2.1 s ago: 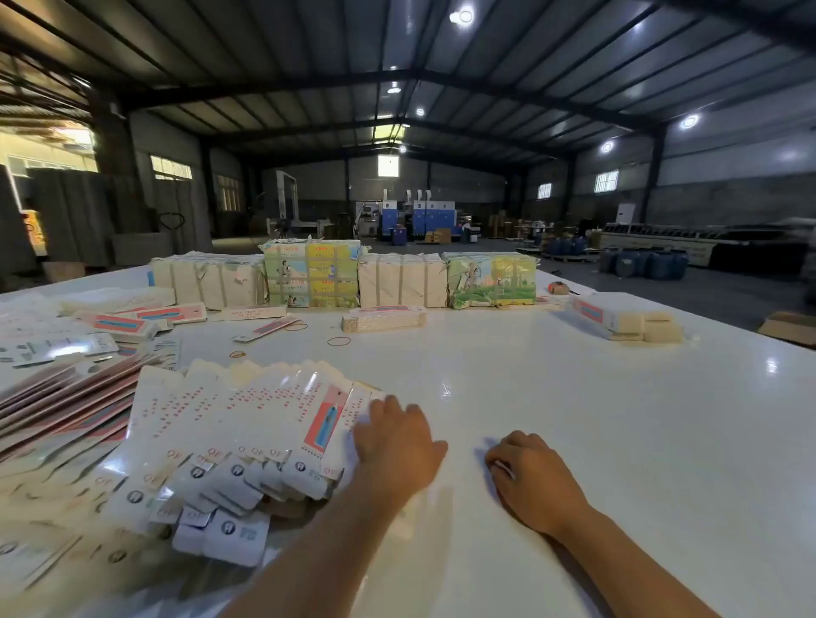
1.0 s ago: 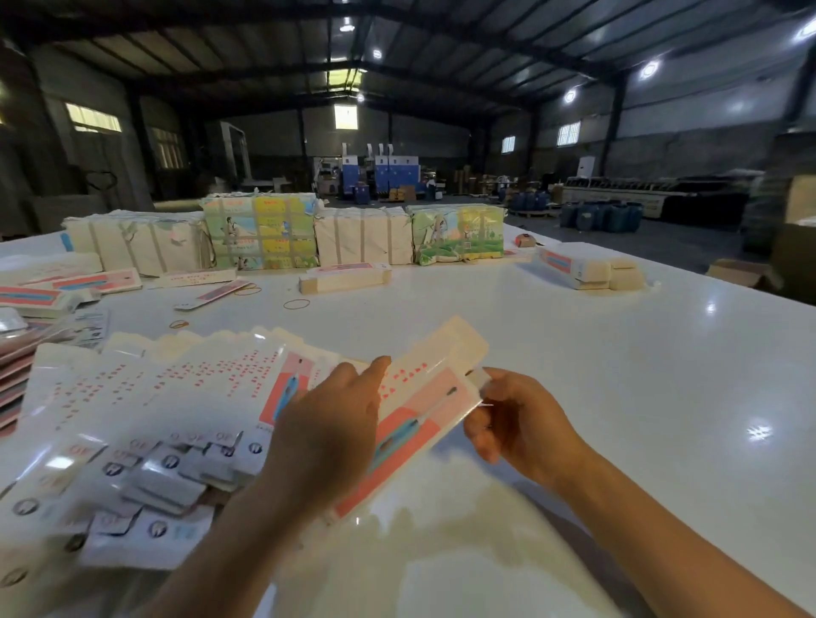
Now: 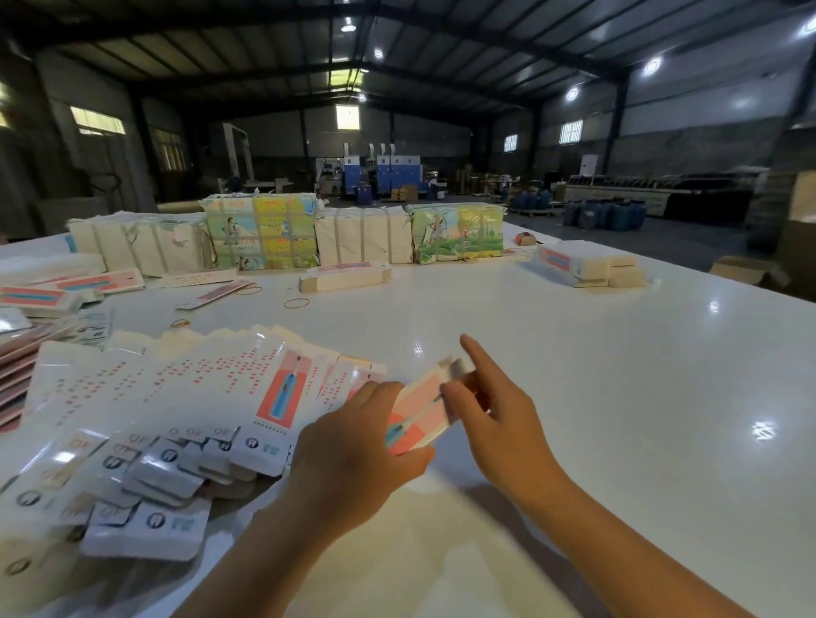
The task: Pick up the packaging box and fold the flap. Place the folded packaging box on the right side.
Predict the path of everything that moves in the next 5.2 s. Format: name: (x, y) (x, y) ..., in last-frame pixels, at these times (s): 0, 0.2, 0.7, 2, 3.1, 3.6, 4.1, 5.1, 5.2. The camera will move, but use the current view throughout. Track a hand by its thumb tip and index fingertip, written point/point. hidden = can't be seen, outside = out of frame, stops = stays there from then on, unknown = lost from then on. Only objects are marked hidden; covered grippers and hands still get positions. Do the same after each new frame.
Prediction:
white and pink toothbrush box: (386, 437) (392, 440) (386, 439) (390, 443) (377, 415) (625, 402) outside stops
white and pink toothbrush box: hidden hidden hidden hidden hidden hidden (334, 406) (353, 418) (354, 417)
left hand: (438, 442)/(406, 394) (442, 439)/(411, 379) (437, 438)/(406, 381) (423, 473)/(397, 410) unknown
right hand: (448, 378)/(451, 336) (456, 380)/(440, 380) (444, 381)/(470, 334) (466, 387)/(445, 414) (448, 426)/(418, 374) unknown

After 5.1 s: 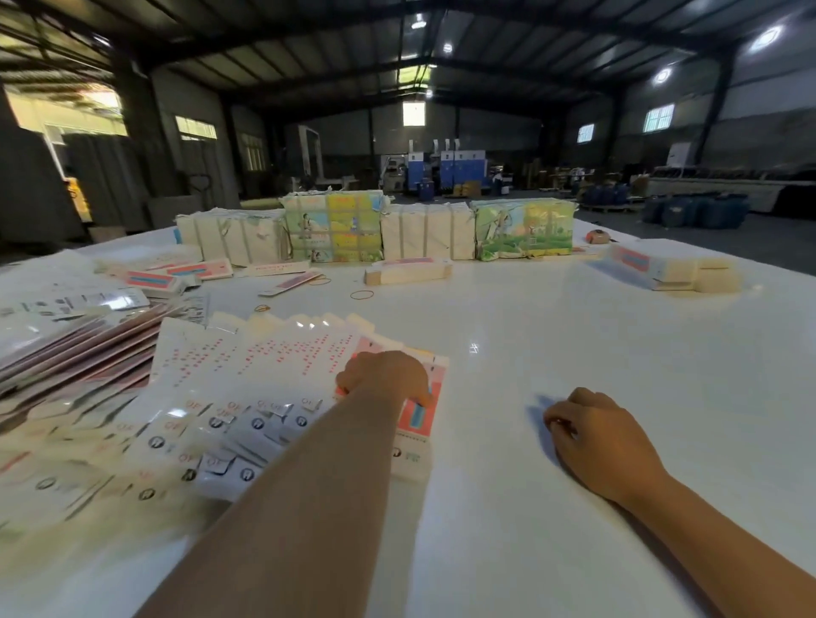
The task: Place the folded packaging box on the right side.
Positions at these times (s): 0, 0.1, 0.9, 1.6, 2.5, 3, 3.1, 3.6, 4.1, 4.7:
white and pink toothbrush box: (416, 410) (416, 410) (471, 457) (456, 420) (466, 440) (467, 441) (468, 442) (460, 434) (464, 444) (463, 444)
left hand: (424, 399)/(393, 385) (426, 395)/(391, 378) (463, 403)/(476, 399) (507, 437)/(461, 398) (524, 453)/(475, 413) (517, 456)/(472, 416) (518, 459)/(474, 415) (504, 434)/(461, 412) (511, 453)/(475, 411) (508, 450)/(471, 404)
right hand: (559, 419)/(551, 433) (557, 416)/(550, 431) (581, 384)/(565, 404) (569, 377)/(566, 398) (549, 408)/(530, 407) (554, 408)/(546, 409) (565, 404)/(551, 412) (535, 408)/(540, 371) (545, 402)/(528, 420) (550, 409)/(531, 422)

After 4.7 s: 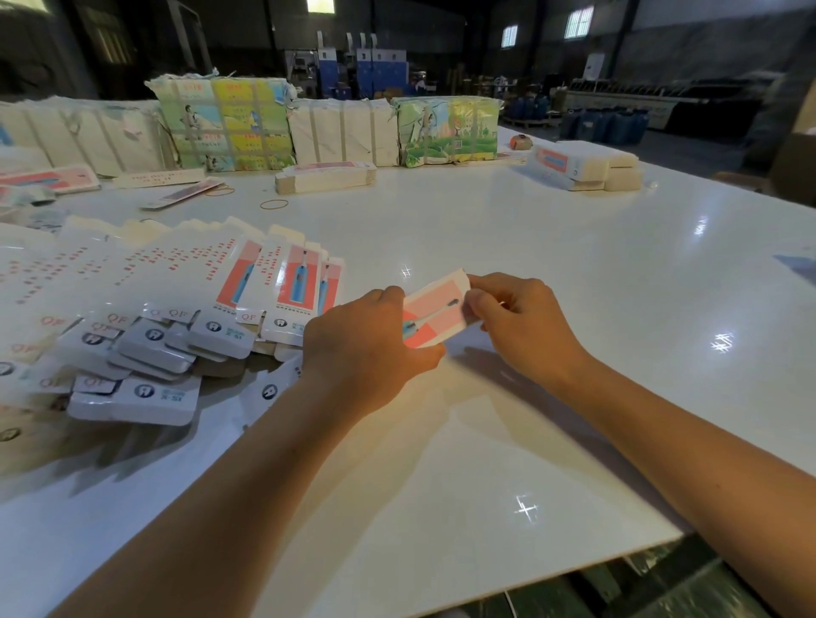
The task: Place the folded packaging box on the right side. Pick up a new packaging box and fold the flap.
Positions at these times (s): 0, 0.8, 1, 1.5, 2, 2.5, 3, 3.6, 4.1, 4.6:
white and pink toothbrush box: (393, 334) (392, 324) (410, 336) outside (795, 265) stops
white and pink toothbrush box: (297, 288) (297, 288) (297, 288) (297, 288) (297, 288) (297, 288) (311, 290) (416, 284) (405, 361) (408, 338)
left hand: (438, 335)/(400, 296) (444, 326)/(390, 301) (447, 360)/(398, 298) (467, 374)/(484, 345) (485, 363)/(483, 346) (473, 358)/(474, 338) (343, 292)/(288, 282) (380, 235)/(400, 253) (382, 307)/(381, 326) (452, 358)/(404, 297)
right hand: (478, 292)/(460, 307) (451, 334)/(437, 239) (454, 350)/(431, 289) outside (678, 201)/(674, 192) (512, 299)/(508, 312) (512, 298)/(509, 318) (504, 299)/(505, 310) (492, 267)/(482, 312) (482, 286)/(468, 312)

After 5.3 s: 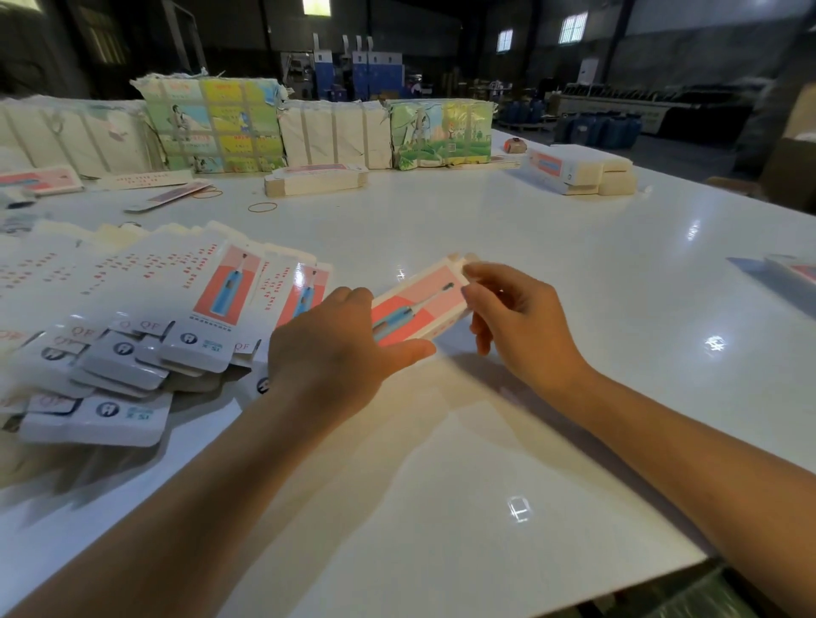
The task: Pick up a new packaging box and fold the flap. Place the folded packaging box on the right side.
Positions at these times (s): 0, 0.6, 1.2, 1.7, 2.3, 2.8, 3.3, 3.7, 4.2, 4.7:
white and pink toothbrush box: (383, 326) (383, 324) (370, 316) (362, 317) (354, 322) (605, 160) hidden hidden hidden hidden
white and pink toothbrush box: (219, 293) (219, 293) (219, 293) (219, 293) (219, 293) (219, 293) (219, 293) (219, 293) (211, 300) (329, 269)
left hand: (427, 343)/(373, 316) (429, 334)/(374, 314) (413, 323)/(361, 302) (408, 325)/(356, 283) (390, 323)/(340, 295) (428, 353)/(397, 328) (421, 344)/(416, 328) (402, 344)/(402, 328) (246, 314)/(183, 281) (297, 201)/(330, 211)
right hand: (472, 282)/(457, 270) (463, 272)/(456, 286) (439, 263)/(423, 266) (458, 254)/(424, 265) (399, 312)/(403, 272) (648, 209)/(656, 150) (750, 202)/(754, 192) (439, 328)/(441, 340) (438, 328)/(447, 347) (442, 329)/(440, 338)

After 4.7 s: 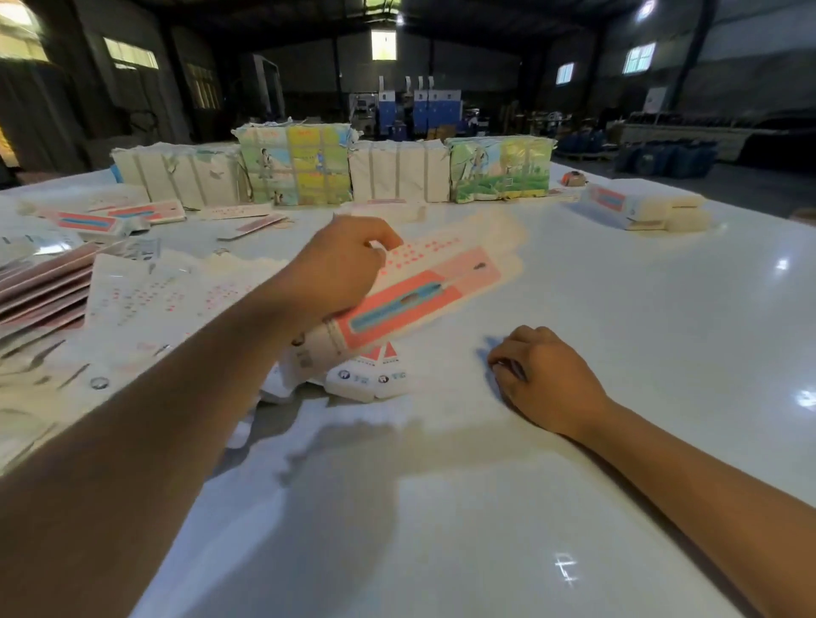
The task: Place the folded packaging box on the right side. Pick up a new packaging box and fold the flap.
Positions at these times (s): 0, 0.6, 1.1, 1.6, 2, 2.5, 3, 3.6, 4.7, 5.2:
white and pink toothbrush box: (398, 301) (426, 389) (418, 350) (432, 367) (433, 360) (430, 367) (439, 368) (435, 355) outside hidden
left hand: (374, 240)/(402, 250) (420, 341)/(422, 331) (461, 371)/(421, 326) (473, 386)/(433, 337) (475, 378)/(437, 340) (472, 381)/(433, 339) (478, 383)/(441, 330) (473, 367)/(432, 330) (479, 411)/(474, 378) (498, 401)/(492, 385)
right hand: (499, 362)/(496, 371) (503, 338)/(497, 353) (538, 310)/(524, 311) (519, 329)/(502, 344) (504, 316)/(523, 288) (508, 309)/(480, 335) (529, 332)/(504, 349) (507, 321)/(509, 276) outside (728, 181)/(701, 176)

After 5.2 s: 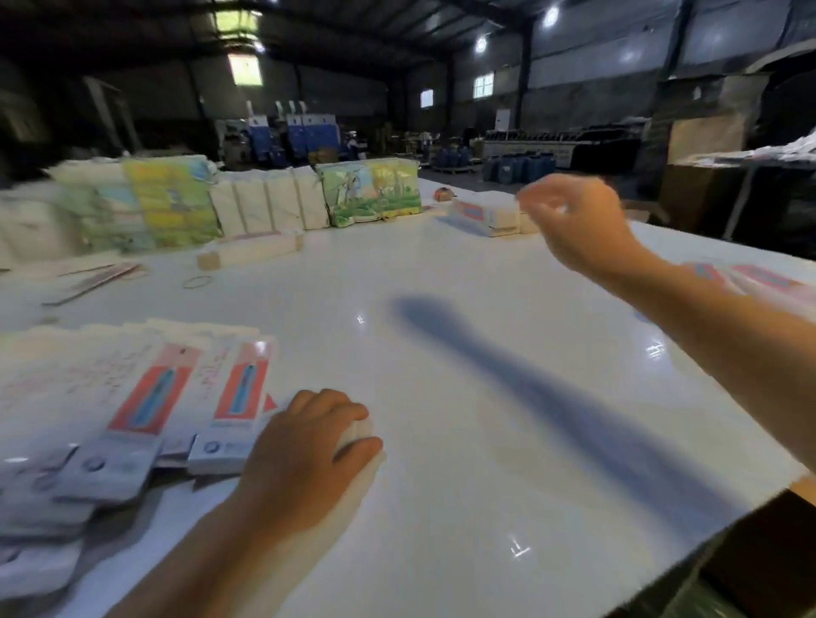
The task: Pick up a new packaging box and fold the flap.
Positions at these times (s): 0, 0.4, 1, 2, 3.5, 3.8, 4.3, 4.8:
white and pink toothbrush box: (143, 398) (143, 398) (128, 413) (295, 437) (292, 413) (287, 403) (293, 408) (294, 404)
left hand: (377, 439)/(374, 419) (368, 420)/(364, 397) (151, 410)/(90, 389) (286, 386)/(288, 388) (336, 428)/(296, 378) (332, 417)/(289, 374) (346, 415)/(305, 372) (335, 419)/(293, 361)
right hand: (534, 199)/(515, 196) (380, 378)/(379, 385) (371, 381)/(376, 393) (378, 369)/(375, 383) (383, 357)/(358, 360) (370, 339)/(393, 283) (354, 348)/(342, 359) (386, 324)/(357, 298)

